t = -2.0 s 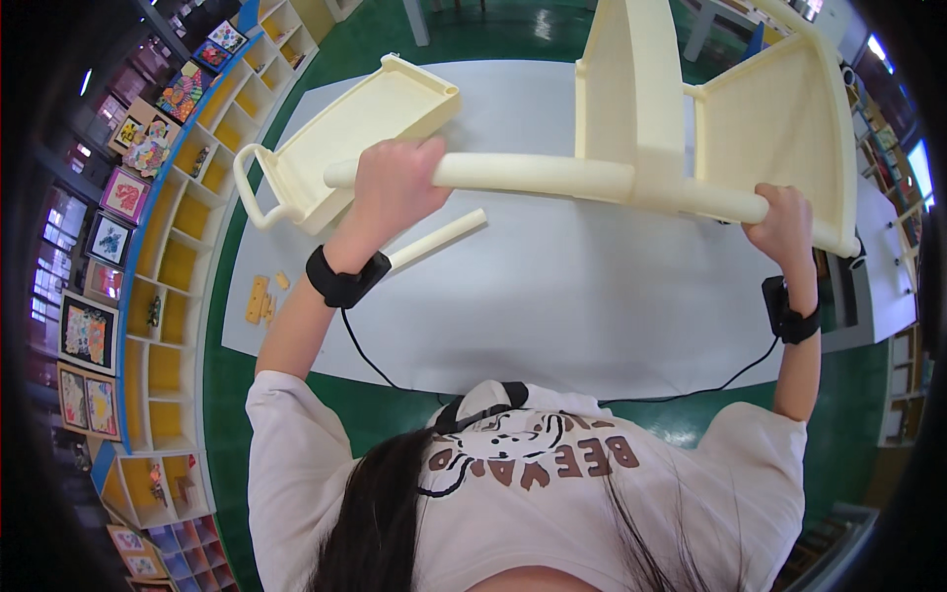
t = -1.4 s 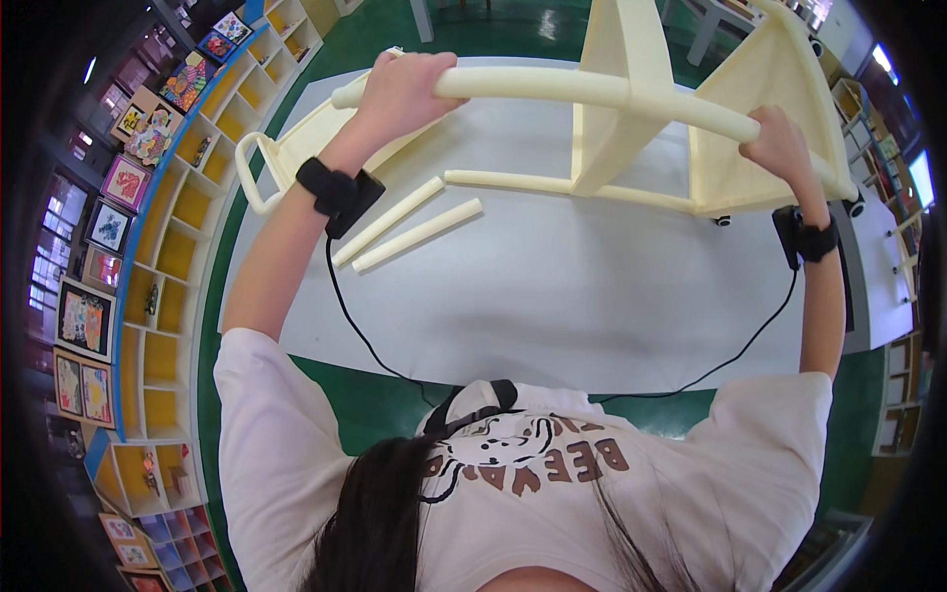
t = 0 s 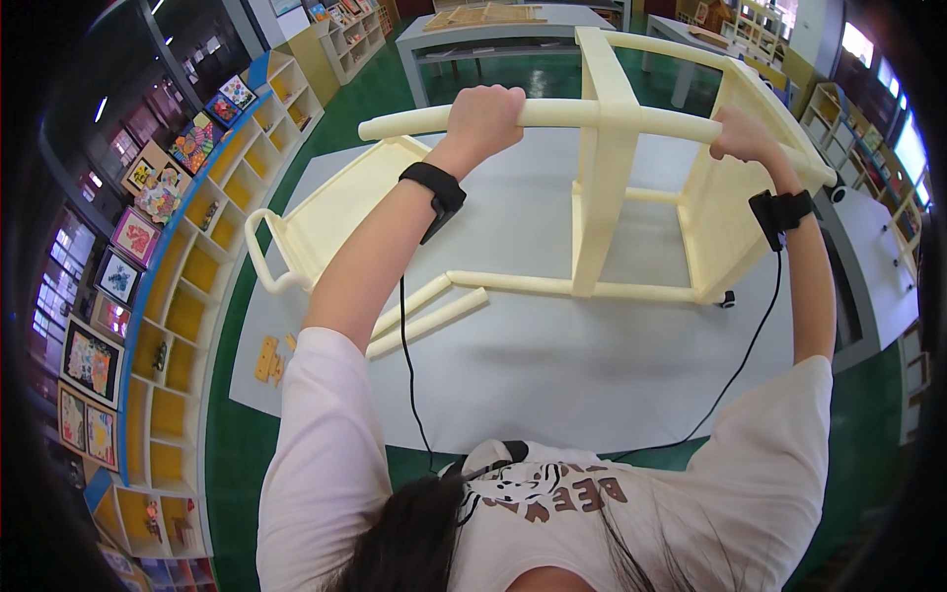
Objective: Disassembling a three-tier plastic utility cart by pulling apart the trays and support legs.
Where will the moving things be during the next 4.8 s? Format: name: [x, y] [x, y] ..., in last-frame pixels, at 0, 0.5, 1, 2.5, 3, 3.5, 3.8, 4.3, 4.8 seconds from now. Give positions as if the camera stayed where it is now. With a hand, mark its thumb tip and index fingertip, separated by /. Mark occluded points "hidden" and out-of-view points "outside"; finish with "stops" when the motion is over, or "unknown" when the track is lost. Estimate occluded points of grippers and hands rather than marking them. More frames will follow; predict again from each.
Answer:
cream two-tray cart frame: [658, 178] [660, 172] [655, 160] [645, 158] [649, 154] [649, 153] [644, 156] [636, 168] [636, 167]
left hand: [508, 115]/[506, 112] [507, 118]/[507, 114] [471, 116]/[464, 113] [464, 139]/[447, 124] [426, 132]/[422, 124] [429, 154]/[420, 144] [425, 160]/[413, 152] [414, 128]/[408, 126] [421, 155]/[411, 145]
right hand: [721, 150]/[723, 145] [628, 149]/[636, 71] [613, 144]/[618, 78] [622, 143]/[619, 75] [623, 142]/[622, 74] [623, 144]/[622, 76] [623, 146]/[621, 77] [630, 137]/[621, 73] [621, 137]/[621, 71]

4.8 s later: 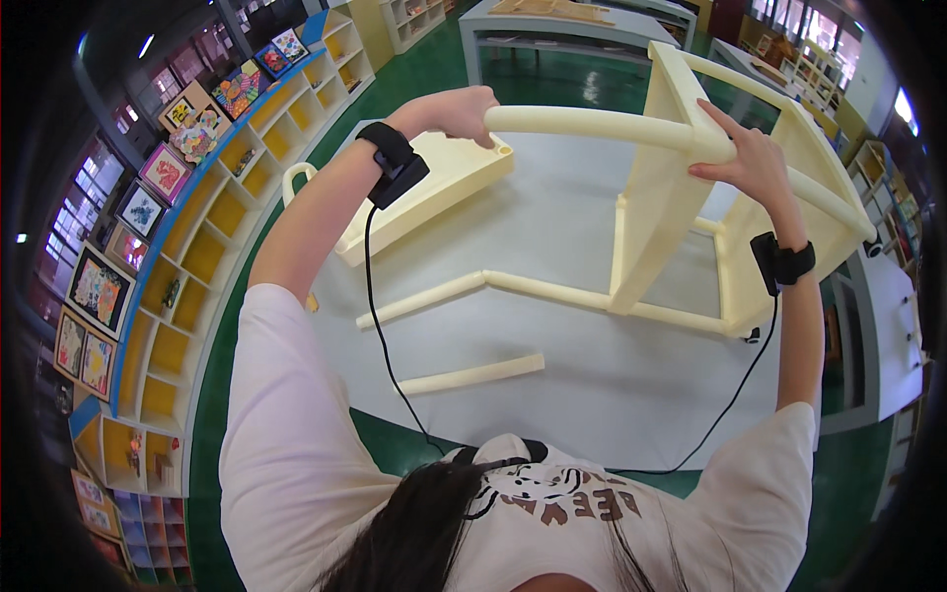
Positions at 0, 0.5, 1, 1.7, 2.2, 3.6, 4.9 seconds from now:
cream plastic leg tube: [562, 120] [564, 115] [564, 122] [564, 119] [555, 118] [564, 116] [477, 215]
left hand: [490, 141]/[481, 130] [499, 111]/[479, 110] [484, 121]/[481, 118] [490, 144]/[488, 130] [476, 149]/[470, 133] [483, 108]/[476, 103] [412, 233]/[402, 222]

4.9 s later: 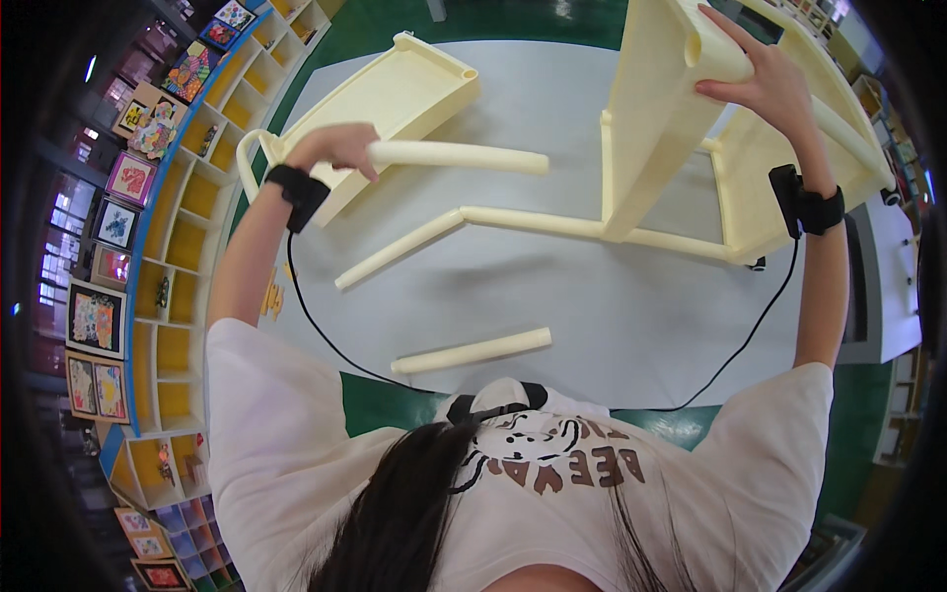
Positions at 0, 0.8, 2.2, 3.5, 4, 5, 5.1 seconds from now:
cream two-tray cart frame: [713, 133] [709, 130] [702, 120] [713, 137] [711, 136] [722, 160] [725, 161]
cream plastic leg tube: [436, 154] [456, 288] [393, 213] stops
cream plastic leg tube: [472, 352] [472, 352] [376, 223] [389, 229] stops
cream plastic leg tube: [533, 222] [533, 222] [533, 222] [533, 222] [529, 229] [539, 245] [538, 245]
left hand: [369, 185]/[356, 176] [418, 310]/[411, 295] [391, 241]/[378, 221] [474, 274]/[469, 233] [499, 245]/[504, 219] [481, 220]/[469, 235] [481, 220]/[469, 235]
right hand: [698, 87]/[707, 13] [704, 82]/[712, 8] [708, 77]/[703, 7] [643, 260]/[657, 231] [648, 258]/[660, 253] [723, 277]/[732, 278] [727, 276]/[736, 277]

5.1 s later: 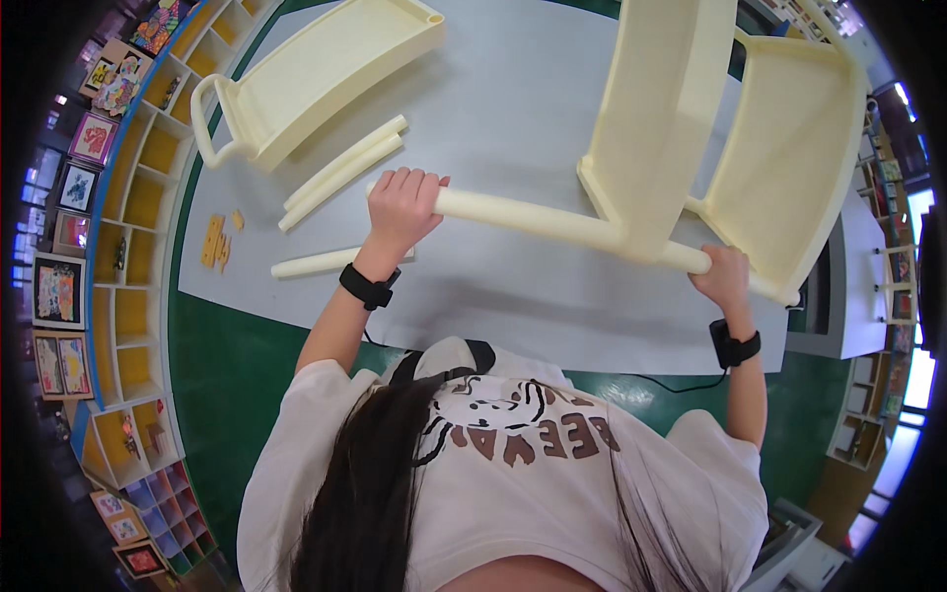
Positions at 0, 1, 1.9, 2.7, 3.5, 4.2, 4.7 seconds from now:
cream two-tray cart frame: [710, 148] [677, 174] [665, 187] [677, 192] [680, 184] stops
cream plastic leg tube: [496, 212] [484, 172] [488, 158] [476, 169] [440, 173] [388, 190] [394, 207]
left hand: [439, 178]/[424, 193] [402, 149]/[399, 148] [421, 151]/[405, 138] [371, 178]/[377, 166] [345, 188]/[339, 174] [350, 211]/[339, 196] [351, 220]/[345, 205]
right hand: [695, 263]/[704, 265] [725, 248]/[736, 239] [733, 244]/[744, 235] [725, 251]/[735, 242] stops

